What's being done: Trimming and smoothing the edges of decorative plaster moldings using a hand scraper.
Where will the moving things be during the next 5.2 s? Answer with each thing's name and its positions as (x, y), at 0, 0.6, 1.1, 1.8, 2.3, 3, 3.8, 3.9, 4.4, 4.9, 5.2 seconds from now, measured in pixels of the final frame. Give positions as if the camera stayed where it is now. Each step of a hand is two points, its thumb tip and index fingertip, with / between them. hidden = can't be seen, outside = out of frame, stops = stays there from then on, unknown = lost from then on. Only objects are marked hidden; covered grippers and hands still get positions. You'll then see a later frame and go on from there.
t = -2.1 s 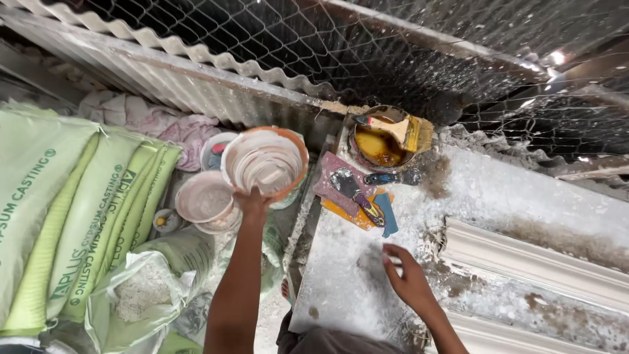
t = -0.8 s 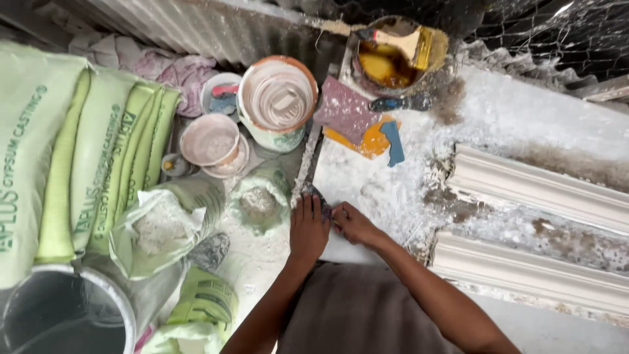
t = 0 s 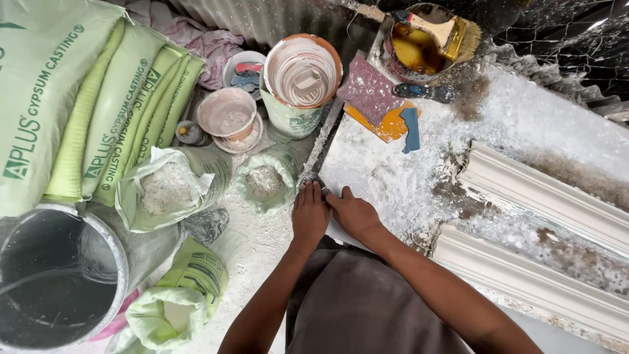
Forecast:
metal scraper with purple and yellow handle: (322, 191) (390, 210) (432, 228) (512, 246) (503, 240) (498, 254) (459, 223) (477, 230) (478, 225) (493, 233) (471, 222)
left hand: (327, 202)/(314, 182) (368, 225)/(352, 195) (425, 230)/(429, 238) (498, 250)/(492, 235) (481, 247)/(479, 234) (501, 260)/(489, 253) (447, 219)/(448, 212) (464, 226)/(465, 218) (467, 218)/(469, 211) (479, 227)/(476, 219) (460, 212)/(463, 207)
right hand: (334, 210)/(330, 198) (397, 231)/(399, 238) (438, 247)/(428, 249) (520, 256)/(506, 241) (520, 254)/(505, 238) (518, 290)/(510, 257) (541, 295)/(585, 308) stops

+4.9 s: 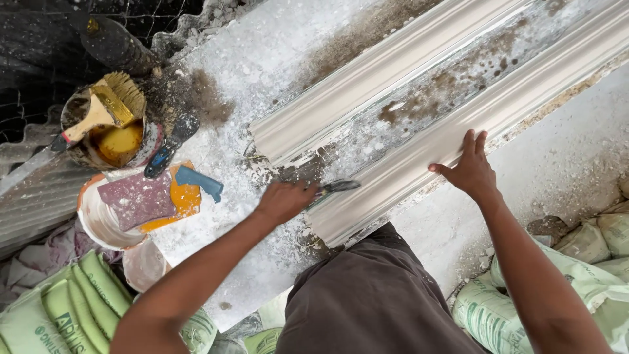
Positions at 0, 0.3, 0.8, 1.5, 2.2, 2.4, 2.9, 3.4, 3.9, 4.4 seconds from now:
metal scraper with purple and yellow handle: (327, 189) (304, 203) (339, 180) (374, 161) (452, 108) (505, 77) (595, 16) (578, 10) (562, 36) (572, 38)
left hand: (312, 200)/(309, 190) (284, 209)/(287, 197) (325, 186)/(321, 177) (359, 170)/(360, 161) (444, 118)/(437, 111) (492, 90)/(484, 81) (585, 19)/(572, 15) (573, 8)/(566, 1) (569, 43)/(547, 33) (575, 52)/(554, 43)
right hand: (427, 168)/(475, 130) (428, 168)/(473, 130) (429, 169)/(475, 130) (429, 167)/(476, 130) (436, 165)/(482, 129) (469, 156)/(486, 132) (581, 74)/(606, 50) outside outside outside

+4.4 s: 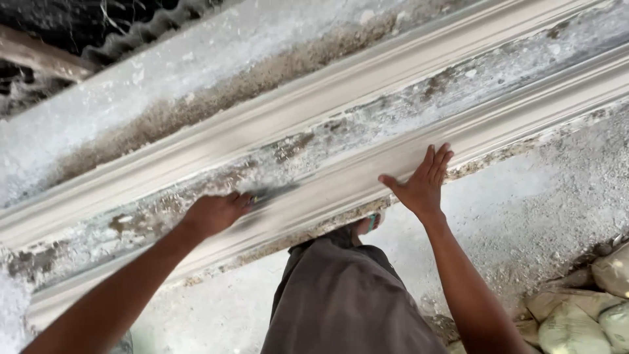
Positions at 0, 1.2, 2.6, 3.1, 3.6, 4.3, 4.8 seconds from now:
metal scraper with purple and yellow handle: (264, 196) (312, 168) (334, 158) (337, 155) (353, 145) (358, 146) (535, 77)
left hand: (246, 214)/(247, 197) (291, 174)/(298, 163) (309, 163)/(316, 156) (321, 161)/(317, 156) (333, 153)/(334, 145) (330, 151)/(340, 143) (517, 82)/(511, 74)
right hand: (382, 178)/(436, 147) (374, 183)/(438, 150) (378, 184)/(443, 151) (376, 180)/(441, 150) (377, 181)/(444, 152) (376, 180)/(443, 153) (500, 159)/(511, 142)

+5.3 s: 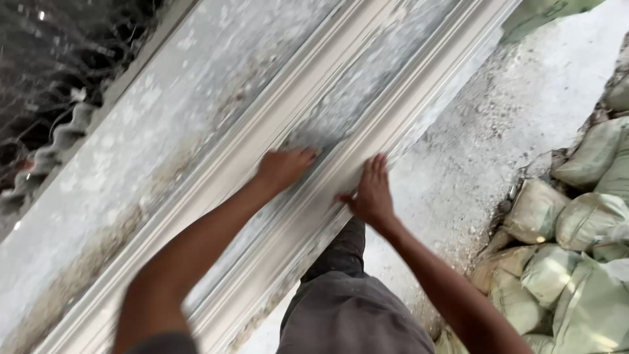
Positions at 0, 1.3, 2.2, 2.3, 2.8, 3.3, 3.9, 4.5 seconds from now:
metal scraper with purple and yellow handle: (321, 151) outside outside outside outside outside outside outside
left hand: (311, 163)/(311, 151) outside outside outside outside outside outside outside
right hand: (334, 195)/(372, 156) outside outside outside outside outside outside outside

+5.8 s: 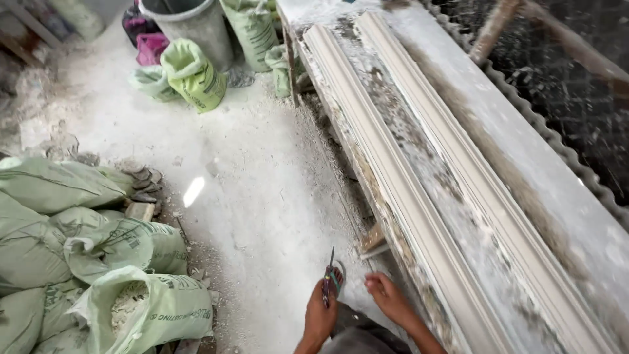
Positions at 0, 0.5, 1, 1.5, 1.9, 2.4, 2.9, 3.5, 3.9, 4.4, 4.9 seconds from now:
metal scraper with purple and yellow handle: (327, 280) (311, 97) (304, 48) (297, 27) (305, 51) (339, 114) (360, 150) (428, 283) outside outside outside
left hand: (332, 294)/(324, 278) (313, 108)/(307, 96) (304, 57)/(300, 53) (296, 33)/(296, 31) (286, 50)/(295, 53) (323, 111)/(330, 118) (342, 143)/(349, 150) (404, 274)/(413, 284) outside outside outside
right hand: (369, 286)/(367, 281) (343, 117)/(345, 110) (339, 90)/(345, 82) (339, 87)/(346, 79) (340, 88)/(353, 82) (321, 148)/(337, 157) (333, 201)/(343, 216) (369, 348)/outside outside outside outside

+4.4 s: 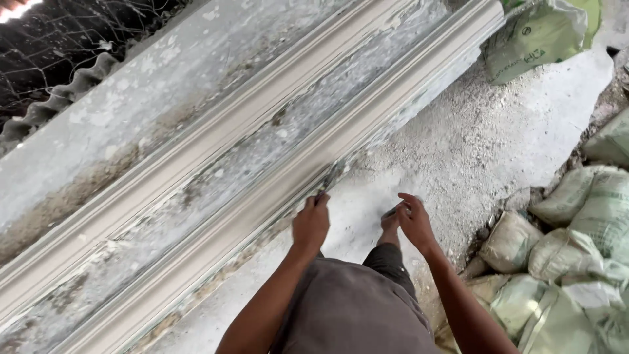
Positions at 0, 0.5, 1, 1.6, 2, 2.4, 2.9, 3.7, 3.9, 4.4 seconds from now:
metal scraper with purple and yellow handle: (327, 185) (417, 108) (469, 65) (496, 42) (505, 35) (502, 34) (459, 4) (445, 2) outside (386, 225)
left hand: (323, 210)/(327, 198) (418, 127)/(421, 118) (473, 80)/(472, 72) (501, 58)/(498, 52) (508, 50)/(507, 42) (506, 46)/(501, 46) (457, 22)/(450, 19) (445, 19)/(437, 18) (446, 20)/(437, 17) (391, 221)/(374, 222)
right hand: (400, 206)/(399, 195) (473, 125)/(469, 116) (480, 104)/(474, 97) (500, 67)/(492, 67) (525, 48)/(514, 51) (518, 45)/(505, 50) (496, 19)/(484, 22) (483, 15)/(472, 20) (491, 9)/(486, 17) (390, 144)/(379, 138)

